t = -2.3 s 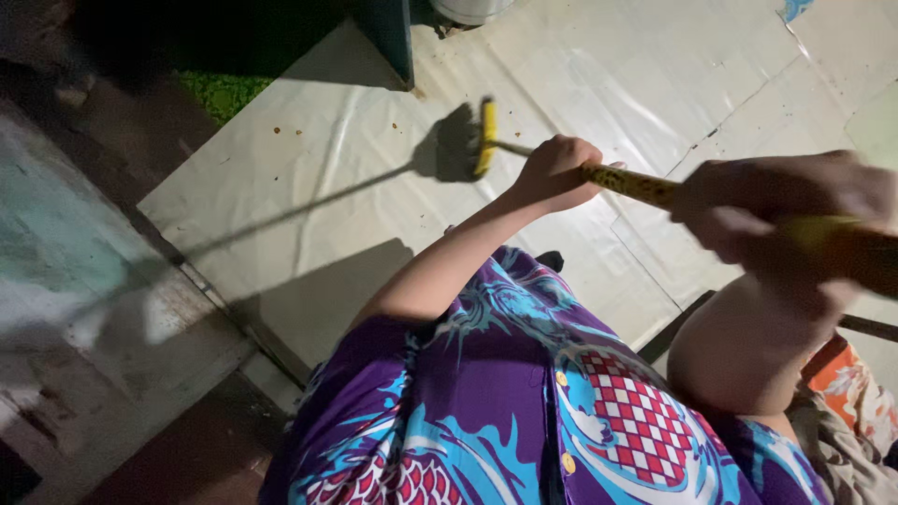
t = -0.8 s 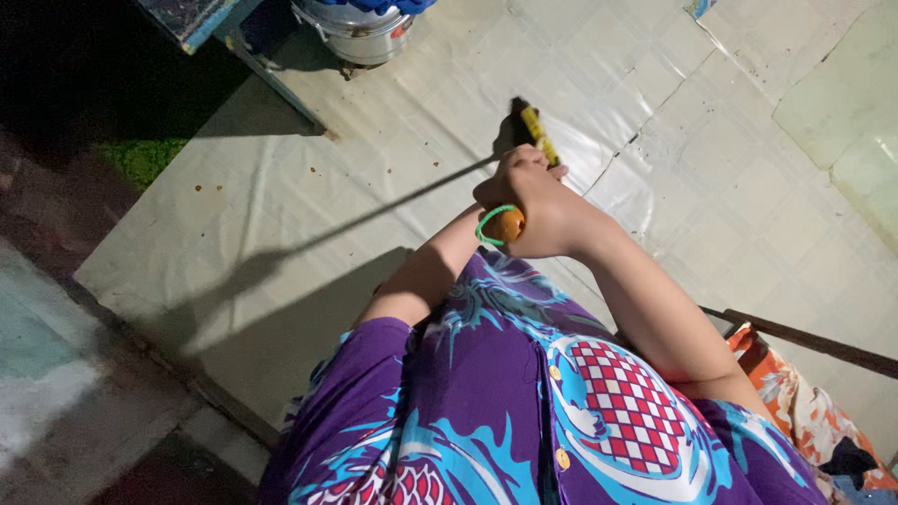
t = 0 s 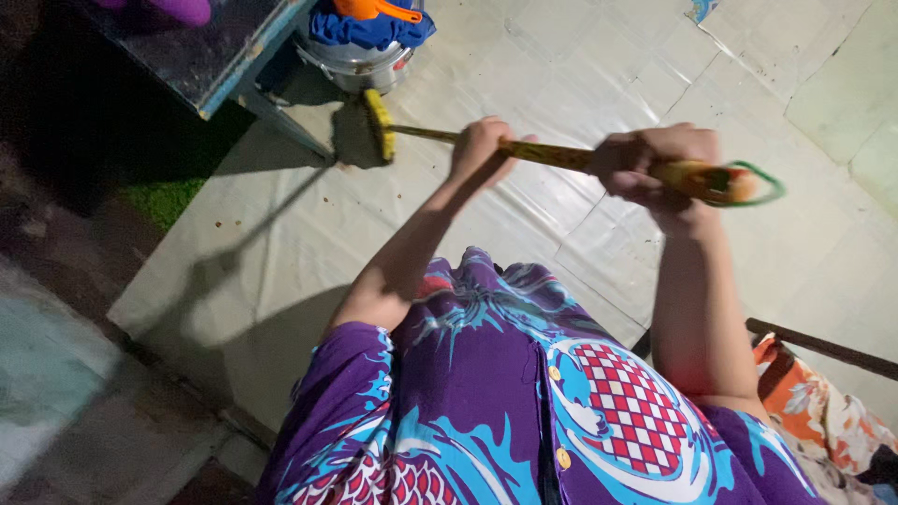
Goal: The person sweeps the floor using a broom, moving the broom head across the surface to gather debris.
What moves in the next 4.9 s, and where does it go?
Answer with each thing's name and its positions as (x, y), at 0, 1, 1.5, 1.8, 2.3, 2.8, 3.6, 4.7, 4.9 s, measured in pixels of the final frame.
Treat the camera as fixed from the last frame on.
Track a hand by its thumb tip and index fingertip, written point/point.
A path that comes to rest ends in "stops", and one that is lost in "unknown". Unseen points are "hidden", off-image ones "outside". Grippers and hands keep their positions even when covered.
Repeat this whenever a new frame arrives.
yellow broom with patterned handle: (526, 150) (514, 128) (632, 141) (666, 124) (727, 15) outside outside outside outside
left hand: (535, 140)/(505, 151) (510, 150)/(497, 149) (645, 145)/(639, 141) (665, 121)/(671, 122) (714, 42)/(678, 50) (699, 9)/(666, 20) outside outside outside
right hand: (616, 180)/(646, 190) (579, 98)/(604, 119) (677, 164)/(675, 155) (690, 175)/(703, 159) outside outside outside outside outside

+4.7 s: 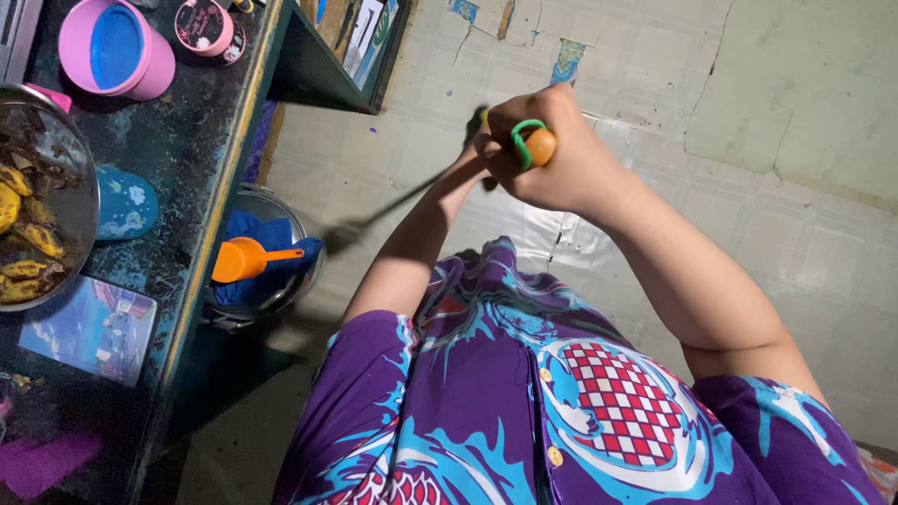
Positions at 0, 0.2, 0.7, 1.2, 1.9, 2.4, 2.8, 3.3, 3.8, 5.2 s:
yellow broom with patterned handle: (505, 143) (522, 121) (454, 112) (365, 130) (358, 127) (468, 70) (493, 51) (467, 100) (448, 86) (388, 85)
left hand: (538, 149)/(526, 138) (548, 127)/(539, 118) (455, 123)/(457, 117) (360, 137)/(364, 135) (371, 139)/(367, 134) (494, 97)/(479, 111) (528, 51)/(510, 69) (487, 112)/(468, 109) (504, 82)/(486, 95) (435, 98)/(438, 89)
right hand: (494, 149)/(512, 150) (504, 119)/(524, 122) (563, 31)/(587, 73) (438, 120)/(439, 133) (381, 111)/(389, 122) outside/(468, 23) outside outside (413, 79)/(429, 77) (346, 109)/(360, 103)

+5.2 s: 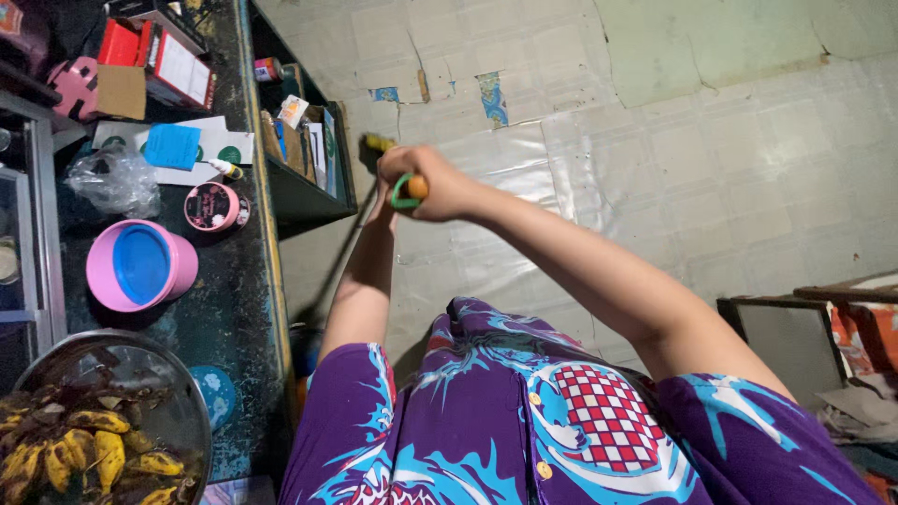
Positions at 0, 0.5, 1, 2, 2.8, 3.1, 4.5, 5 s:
yellow broom with patterned handle: (396, 171) (595, 185) (794, 411) (734, 250) (791, 175) (895, 231) (826, 202) outside
left hand: (426, 166)/(423, 158) (583, 181)/(575, 182) (789, 421)/(734, 405) (710, 264)/(742, 240) (757, 200)/(727, 190) (858, 265)/(806, 248) (778, 215)/(772, 205) outside
right hand: (394, 200)/(404, 189) (700, 157)/(706, 186) (897, 326)/outside (784, 224)/(838, 255) outside outside outside outside

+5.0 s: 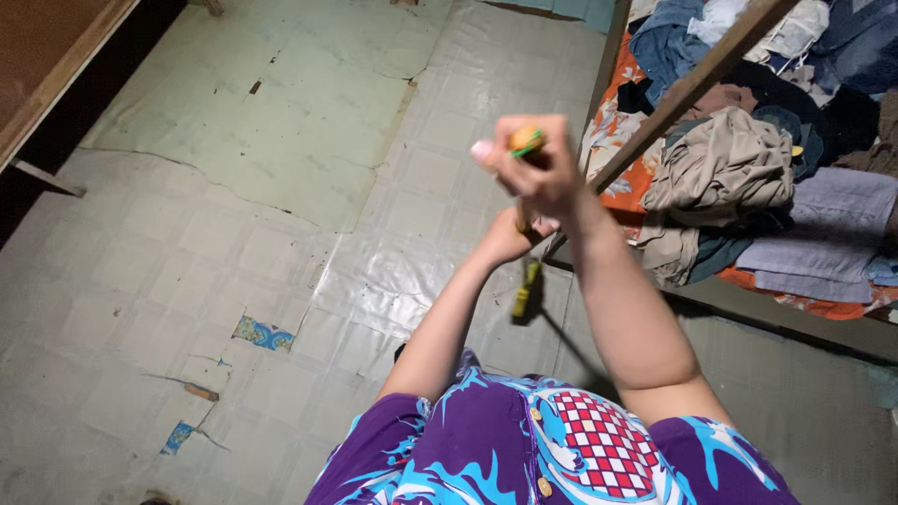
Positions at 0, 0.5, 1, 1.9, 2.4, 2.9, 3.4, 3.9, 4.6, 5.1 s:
yellow broom with patterned handle: (525, 222) (424, 191) (345, 196) (479, 114) (440, 96) (433, 108) (402, 132) outside outside outside
left hand: (552, 226)/(538, 221) (456, 207)/(446, 207) (373, 209)/(360, 208) (514, 135)/(498, 133) (458, 132)/(449, 135) (445, 133)/(437, 137) (415, 150)/(406, 152) (437, 44)/(432, 47) (453, 15)/(457, 8) (410, 12)/(408, 21)
right hand: (480, 150)/(514, 170) (383, 139)/(415, 151) (364, 157)/(375, 172) (399, 33)/(434, 50) (450, 24)/(466, 42) (465, 48)/(474, 65) (440, 103)/(447, 112) outside outside outside

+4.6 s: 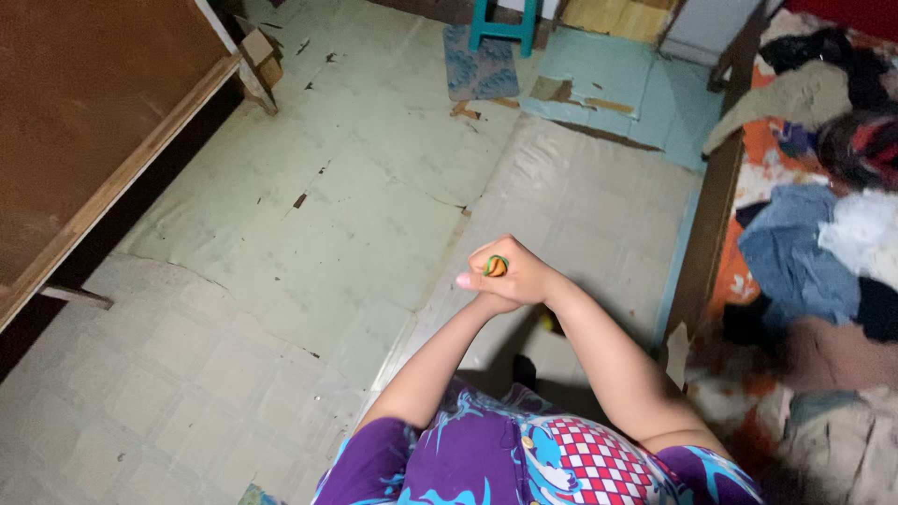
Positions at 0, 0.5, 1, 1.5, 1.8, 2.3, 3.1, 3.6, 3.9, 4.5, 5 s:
yellow broom with patterned handle: (514, 286) (484, 247) (471, 260) (584, 126) (547, 119) (459, 116) (365, 189) (371, 170) (409, 24) (442, 23) (411, 21)
left hand: (541, 287)/(547, 277) (485, 260)/(481, 266) (465, 274)/(459, 268) (580, 154)/(570, 159) (555, 123)/(553, 115) (470, 132)/(471, 130) (379, 205)/(377, 215) (386, 187)/(374, 192) (435, 53)/(423, 72) (456, 48)/(456, 41) (423, 59)/(419, 72)
right hand: (462, 284)/(498, 278) (506, 210)/(526, 217) (531, 211)/(526, 224) (646, 15)/(663, 54) (506, 96)/(531, 96) (435, 81)/(456, 80) (370, 121)/(388, 129) (390, 89)/(392, 106) outside outside outside

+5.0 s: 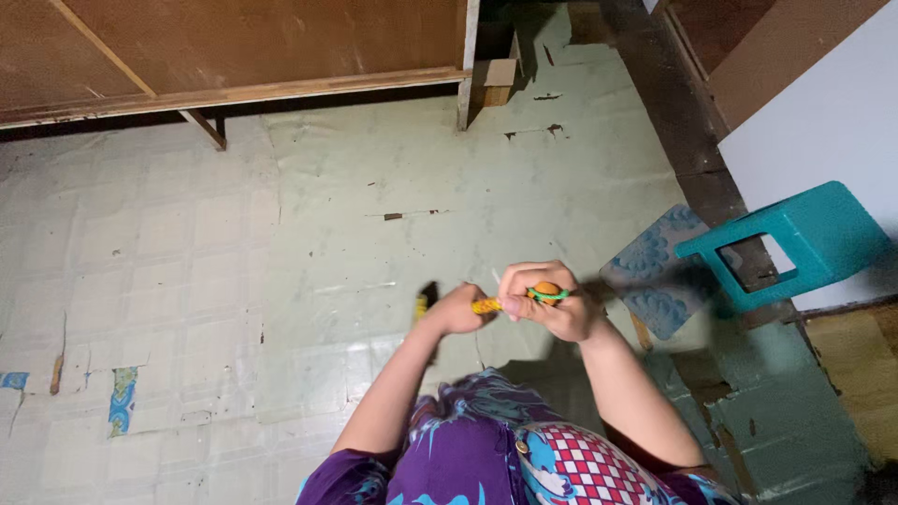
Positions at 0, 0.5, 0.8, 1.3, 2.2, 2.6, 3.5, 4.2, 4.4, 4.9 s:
yellow broom with patterned handle: (481, 306) (421, 298) (472, 256) (461, 215) (370, 215) (428, 176) (545, 134) (445, 166) (473, 119) (521, 38)
left hand: (492, 315)/(480, 317) (433, 308)/(425, 293) (490, 283)/(480, 270) (511, 252)/(516, 248) (386, 236)/(381, 231) (443, 203)/(431, 205) (556, 168)/(556, 162) (448, 191)/(441, 187) (480, 147)/(466, 147) (550, 77)/(543, 80)
right hand: (507, 304)/(520, 314) (480, 285)/(470, 294) (556, 192)/(550, 228) (419, 189)/(437, 209) (410, 190)/(412, 199) (494, 123)/(496, 143) (567, 66)/(573, 81) (512, 128)/(516, 139) (545, 58)/(546, 73) outside

